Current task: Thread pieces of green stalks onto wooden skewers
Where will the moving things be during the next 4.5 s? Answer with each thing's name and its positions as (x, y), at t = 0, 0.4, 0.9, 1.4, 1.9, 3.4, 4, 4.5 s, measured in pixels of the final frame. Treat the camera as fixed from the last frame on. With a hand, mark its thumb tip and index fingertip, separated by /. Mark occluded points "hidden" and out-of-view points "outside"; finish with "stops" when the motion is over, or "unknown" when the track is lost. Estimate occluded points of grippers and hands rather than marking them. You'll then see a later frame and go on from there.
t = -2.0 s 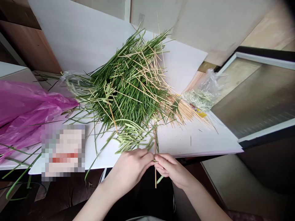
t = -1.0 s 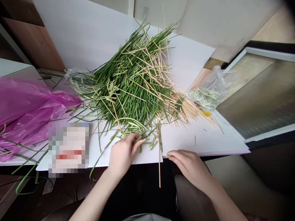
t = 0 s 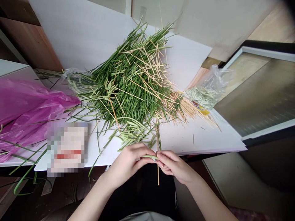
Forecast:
pale green stalk: (152, 158) (156, 158) (167, 162) (157, 159) (154, 155) (155, 144) hidden hidden
long pale green stalk: (132, 120) (132, 120) (132, 120) (132, 120) (132, 120) (132, 120) (134, 119) (129, 110)
left hand: (155, 160)/(158, 160) (160, 158)/(154, 167) (140, 132)/(136, 149) (159, 156)/(157, 148) (158, 157)/(158, 155) (149, 142)/(152, 139) (124, 126)/(123, 126) (103, 122)/(103, 121)
right hand: (155, 153)/(159, 165) (156, 152)/(162, 164) (168, 161)/(169, 170) (155, 154)/(154, 148) (158, 149)/(159, 161) (152, 145)/(149, 137) (144, 125)/(143, 126) (138, 116)/(140, 113)

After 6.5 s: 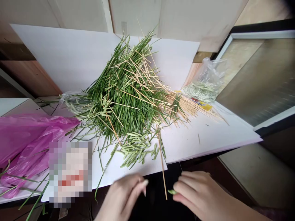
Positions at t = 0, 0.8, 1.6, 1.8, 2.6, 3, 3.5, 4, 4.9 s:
long pale green stalk: (172, 192) (159, 179) (176, 206) (180, 214) (173, 198) (164, 195) (172, 219) (189, 201) (170, 204)
left hand: (145, 171)/(145, 179) (156, 178)/(154, 185) unknown
right hand: (174, 189)/(182, 201) (160, 171)/(159, 183) unknown

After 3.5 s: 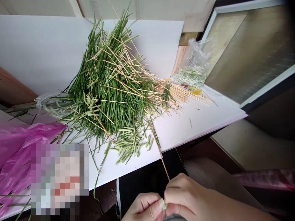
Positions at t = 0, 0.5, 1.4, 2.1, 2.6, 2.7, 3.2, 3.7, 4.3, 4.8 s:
long pale green stalk: (165, 206) (180, 186) (161, 193) (164, 205) (191, 189) (187, 186) (165, 170) (156, 171) (154, 169) (143, 154)
left hand: (164, 202)/outside (137, 172)/(136, 188) (158, 192)/(160, 192) (165, 206)/(157, 218) (135, 179)/(134, 200) (136, 166)/(133, 179) (154, 164)/(152, 159) (152, 171)/(152, 171) (147, 167)/(146, 169) (136, 155)/(134, 160)
right hand: (161, 208)/(177, 218) (179, 181)/(186, 190) (158, 188)/(162, 205) (163, 205)/(178, 217) (187, 185)/(192, 200) (182, 173)/(180, 184) (159, 162)/(151, 160) (163, 160)/(152, 166) (181, 147)/(164, 150) (184, 111)/(189, 98)

